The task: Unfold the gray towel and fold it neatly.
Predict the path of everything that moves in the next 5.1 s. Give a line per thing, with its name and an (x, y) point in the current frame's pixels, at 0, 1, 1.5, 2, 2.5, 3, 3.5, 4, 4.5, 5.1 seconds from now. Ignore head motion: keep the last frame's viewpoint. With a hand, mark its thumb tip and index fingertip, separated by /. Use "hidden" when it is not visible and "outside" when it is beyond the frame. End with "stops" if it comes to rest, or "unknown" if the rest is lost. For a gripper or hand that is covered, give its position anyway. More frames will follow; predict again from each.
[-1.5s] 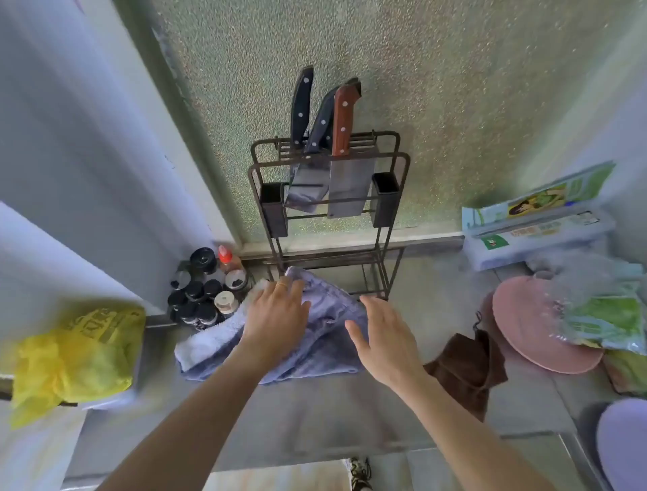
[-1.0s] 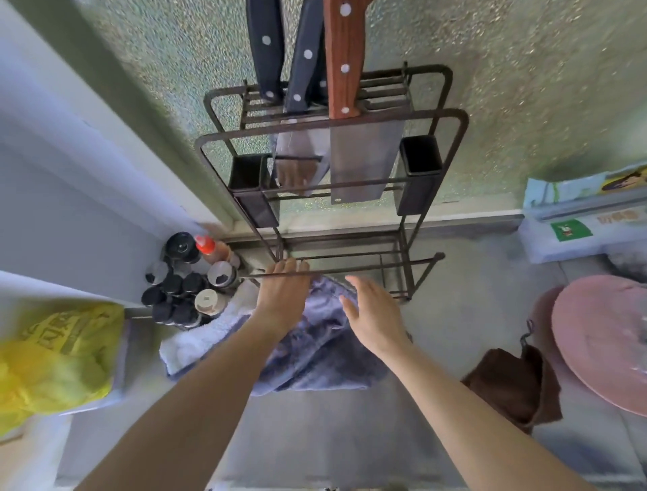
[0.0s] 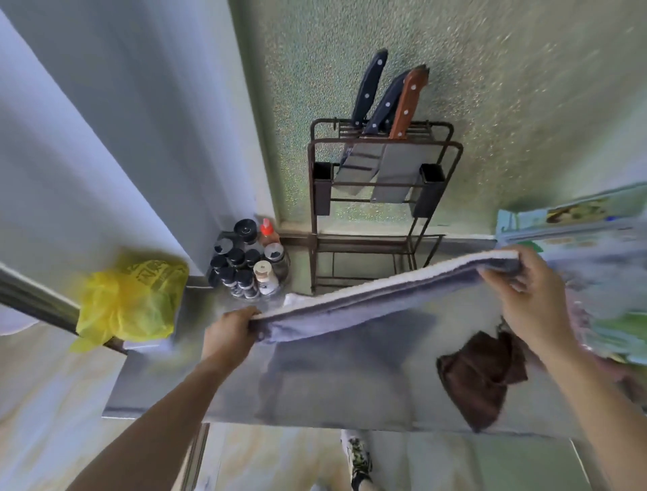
gray and white towel: (379, 299) (374, 394) (361, 358) (357, 356) (358, 371) (360, 345) (360, 337) (356, 337) (357, 335) (333, 321)
left hand: (253, 329)/(259, 320) (235, 296)/(242, 293) (285, 367)/(291, 347) (274, 439)/(274, 410) (243, 437)/(247, 435) (240, 350)/(256, 331) (263, 325)/(267, 312) (312, 327)/(306, 304) (350, 344)/(348, 317) (293, 315)/(297, 316)
right hand: (479, 268)/(490, 264) (532, 306)/(532, 300) (423, 361)/(423, 347) (448, 458)/(428, 401) (491, 475)/(483, 449) (468, 344)/(462, 326) (443, 318)/(442, 303) (400, 333)/(400, 308) (442, 352)/(469, 341) (346, 332)/(353, 321)

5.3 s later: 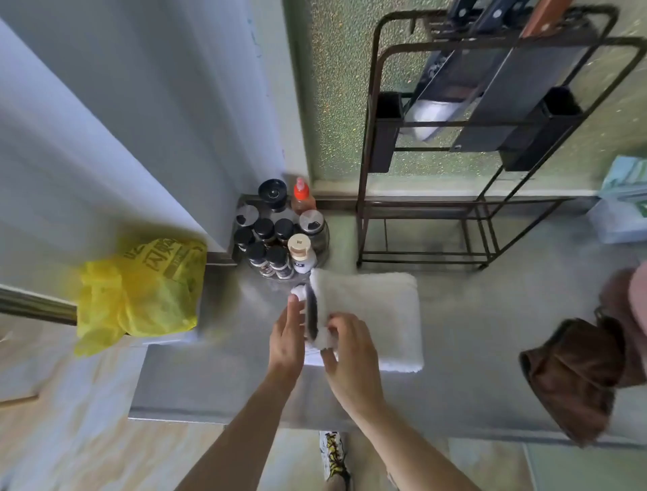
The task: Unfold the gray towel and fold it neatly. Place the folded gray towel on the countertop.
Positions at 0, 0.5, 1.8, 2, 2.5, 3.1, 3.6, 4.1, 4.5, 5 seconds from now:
gray and white towel: (366, 314) (350, 322) (333, 313) (310, 314) (301, 318) (305, 320) (312, 322) (346, 328) (521, 335) (564, 227)
left hand: (294, 294)/(315, 304) (288, 325)/(287, 290) (321, 320)/(320, 299) (281, 315)/(287, 305) (278, 309)/(283, 282) (296, 322)/(291, 292) (293, 319)/(285, 289) (324, 309)/(315, 301) (501, 328)/(491, 322) (555, 232)/(540, 237)
right hand: (327, 349)/(328, 332) (322, 339)/(323, 318) (339, 308)/(359, 285) (295, 321)/(309, 291) (309, 327)/(298, 316) (303, 321)/(312, 287) (332, 330)/(350, 343) (354, 350)/(357, 334) (566, 340)/(533, 327) (584, 227)/(586, 212)

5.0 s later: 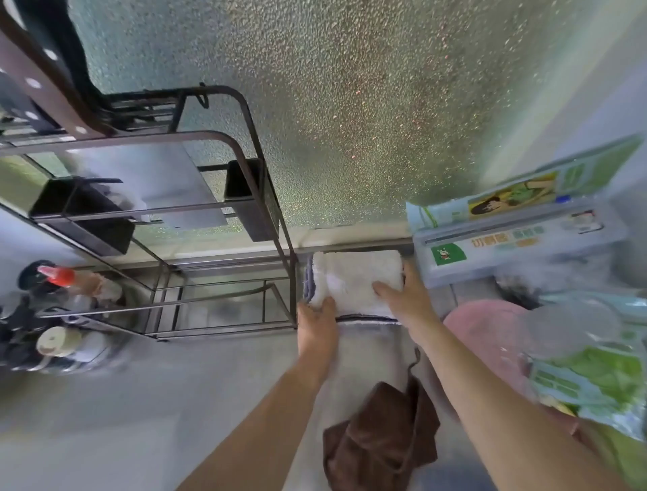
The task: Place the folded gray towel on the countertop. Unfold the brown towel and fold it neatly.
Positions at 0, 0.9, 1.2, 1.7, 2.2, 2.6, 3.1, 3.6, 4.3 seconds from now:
gray and white towel: (355, 285) (342, 278) (346, 277) (346, 284) stops
brown towel: (382, 435) (382, 435) (382, 435) (388, 447) (372, 478) outside outside (185, 429) (228, 433)
left hand: (331, 298)/(323, 302) (340, 281)/(338, 254) (346, 289)/(342, 259) (399, 462)/(389, 436) (296, 450)/(300, 441) outside outside outside outside
right hand: (371, 285)/(387, 262) (355, 279)/(358, 256) (358, 281)/(364, 253) (435, 445)/(414, 420) (404, 471)/(403, 449) outside outside outside (288, 478)/(285, 476)

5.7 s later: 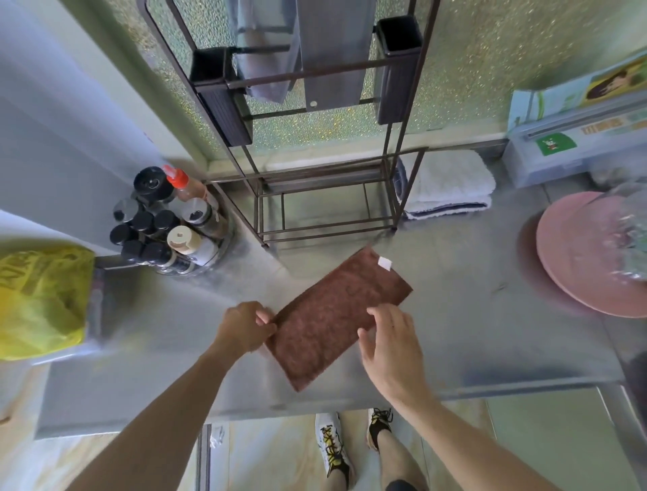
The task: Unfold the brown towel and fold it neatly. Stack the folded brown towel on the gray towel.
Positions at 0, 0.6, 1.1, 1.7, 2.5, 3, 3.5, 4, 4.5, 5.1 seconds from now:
brown towel: (336, 317) (335, 364) (336, 336) (339, 315) (340, 315) (338, 297) (339, 293) (339, 287) (341, 291) (351, 293)
left hand: (271, 327)/(269, 325) (303, 431)/(298, 431) (297, 383)/(309, 365) (300, 286)/(294, 286) (315, 353)/(313, 336) (317, 301)/(305, 284) (305, 295)/(309, 281) (333, 301)/(328, 270) (335, 317)/(330, 292) (321, 295)/(326, 282)
right hand: (361, 333)/(371, 316) (361, 411)/(363, 417) (373, 370)/(371, 357) (372, 288)/(381, 286) (377, 351)/(370, 332) (367, 297)/(376, 303) (367, 285)/(376, 270) (342, 298)/(347, 267) (364, 320)/(367, 292) (378, 298)/(381, 286)

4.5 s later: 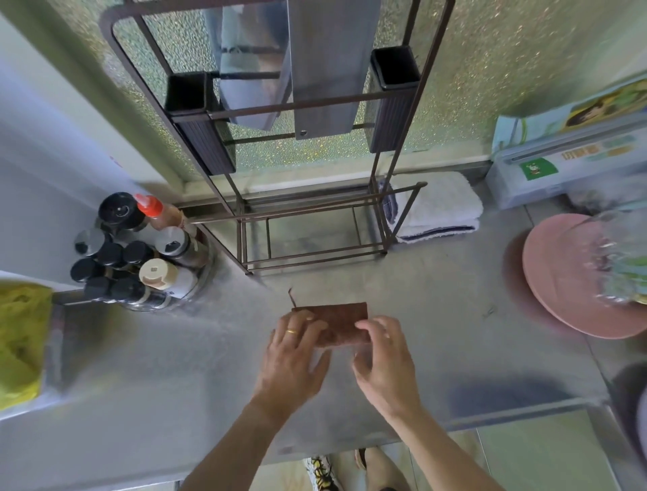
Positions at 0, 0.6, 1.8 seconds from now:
brown towel: (334, 324) (345, 329) (437, 193)
left hand: (328, 352)/(322, 325) (314, 332)/(319, 317) (419, 207)/(418, 194)
right hand: (358, 354)/(361, 324) (374, 333)/(376, 319) (457, 200)/(463, 191)

